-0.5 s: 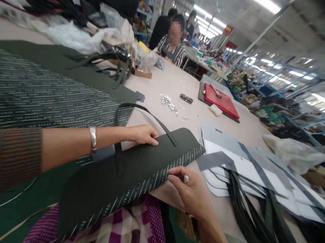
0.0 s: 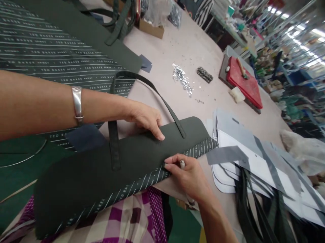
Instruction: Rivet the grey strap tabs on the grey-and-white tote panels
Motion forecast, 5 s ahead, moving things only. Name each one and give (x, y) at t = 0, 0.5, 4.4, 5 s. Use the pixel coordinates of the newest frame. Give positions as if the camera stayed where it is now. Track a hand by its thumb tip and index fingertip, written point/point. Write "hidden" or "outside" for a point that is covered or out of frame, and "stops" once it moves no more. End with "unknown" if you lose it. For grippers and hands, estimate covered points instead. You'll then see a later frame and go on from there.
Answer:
white-handled setting tool: (182, 165) (177, 167) (174, 138) (169, 133)
green tote panel with grey-and-white back: (129, 169) (124, 176) (126, 130) (128, 126)
right hand: (167, 164)/(164, 165) (166, 165)/(166, 168) (148, 121)/(150, 125) (144, 121)/(144, 124)

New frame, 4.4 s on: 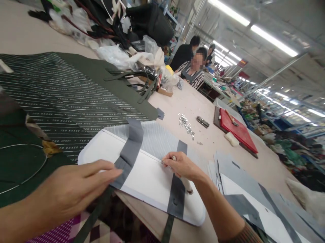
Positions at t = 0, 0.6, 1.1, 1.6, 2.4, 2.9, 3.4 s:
white-handled setting tool: (185, 180) (180, 174) (182, 167) (177, 164) (167, 159) (163, 157) (153, 150)
left hand: (115, 176)/(130, 174) (146, 174)/(156, 170) (145, 173)/(157, 168) (148, 171)/(158, 167) (148, 172)/(155, 168) (148, 172)/(156, 168) (146, 170)/(152, 167)
right hand: (163, 162)/(165, 165) (159, 161)/(158, 163) (167, 149)/(165, 150) (195, 150)/(194, 152) (191, 146)/(186, 145) (185, 145)/(178, 144) (142, 126)/(138, 131)

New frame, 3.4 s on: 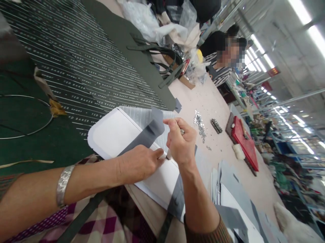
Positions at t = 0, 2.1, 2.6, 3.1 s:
white-handled setting tool: (173, 148) hidden hidden outside
green tote panel with grey-and-white back: (150, 159) hidden (257, 231) (257, 231)
bunch of small metal fasteners: hidden (175, 221) (173, 241) (174, 233)
left hand: (154, 163)/(160, 162) (176, 222)/(199, 192) (182, 235)/(198, 192) (179, 242)/(193, 189)

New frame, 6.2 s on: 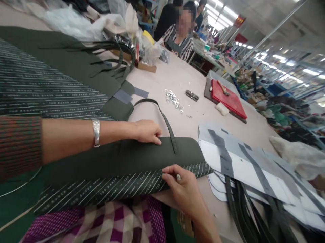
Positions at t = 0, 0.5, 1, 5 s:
white-handled setting tool: (179, 178) (165, 175) (162, 176) (180, 134)
green tote panel with grey-and-white back: (129, 170) (128, 176) (123, 180) (131, 145)
right hand: (166, 174)/(162, 175) (152, 175)/(149, 177) (151, 175)/(148, 178) (167, 121)/(167, 125)

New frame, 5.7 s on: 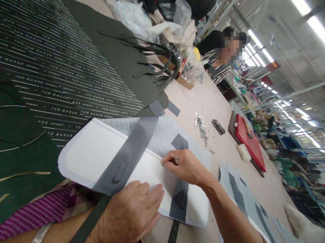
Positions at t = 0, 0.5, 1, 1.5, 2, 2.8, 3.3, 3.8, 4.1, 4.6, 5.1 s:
white-handled setting tool: (177, 162) (171, 155) (188, 163) (174, 154) (210, 170) (178, 172) (174, 161) (199, 178) (187, 179) (187, 169) (181, 166)
green tote panel with grey-and-white back: (142, 169) (143, 167) (150, 166) (149, 167) (147, 167) (145, 165) stops
right hand: (170, 164)/(162, 165) (170, 163)/(162, 166) (168, 163)/(162, 163) (167, 162)/(163, 159) (216, 155)/(209, 155) (170, 165)/(165, 161) (167, 160)/(165, 165) (224, 157)/(220, 153) (218, 163)/(217, 160) (217, 156)/(212, 155) (207, 153)/(202, 158)

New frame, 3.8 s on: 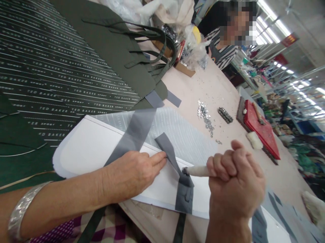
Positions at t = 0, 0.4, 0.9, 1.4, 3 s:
white-handled setting tool: (203, 171) (190, 172) (190, 162) (183, 159) (173, 148)
right hand: (232, 147)/(227, 143) (225, 154)/(224, 151) (224, 146)/(218, 146) (212, 144)/(206, 150) (160, 132)/(153, 143)

